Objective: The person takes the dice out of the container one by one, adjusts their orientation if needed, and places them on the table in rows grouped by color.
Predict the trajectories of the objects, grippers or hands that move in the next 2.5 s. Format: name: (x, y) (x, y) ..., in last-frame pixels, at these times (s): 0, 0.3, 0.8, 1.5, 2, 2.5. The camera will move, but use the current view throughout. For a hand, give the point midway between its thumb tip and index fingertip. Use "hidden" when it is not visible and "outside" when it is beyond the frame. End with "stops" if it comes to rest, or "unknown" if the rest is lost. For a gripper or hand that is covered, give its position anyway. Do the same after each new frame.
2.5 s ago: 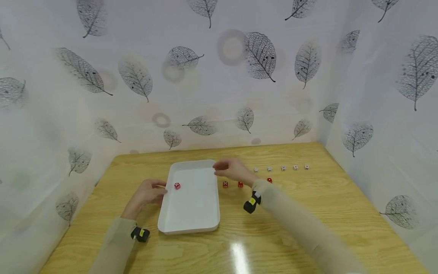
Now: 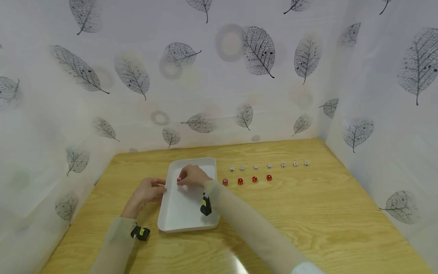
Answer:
red die with white pips: (179, 180) (183, 176) (200, 170) (232, 168) (254, 169) (273, 170)
right hand: (178, 183) (182, 179) (198, 172) (230, 171) (251, 171) (271, 171)

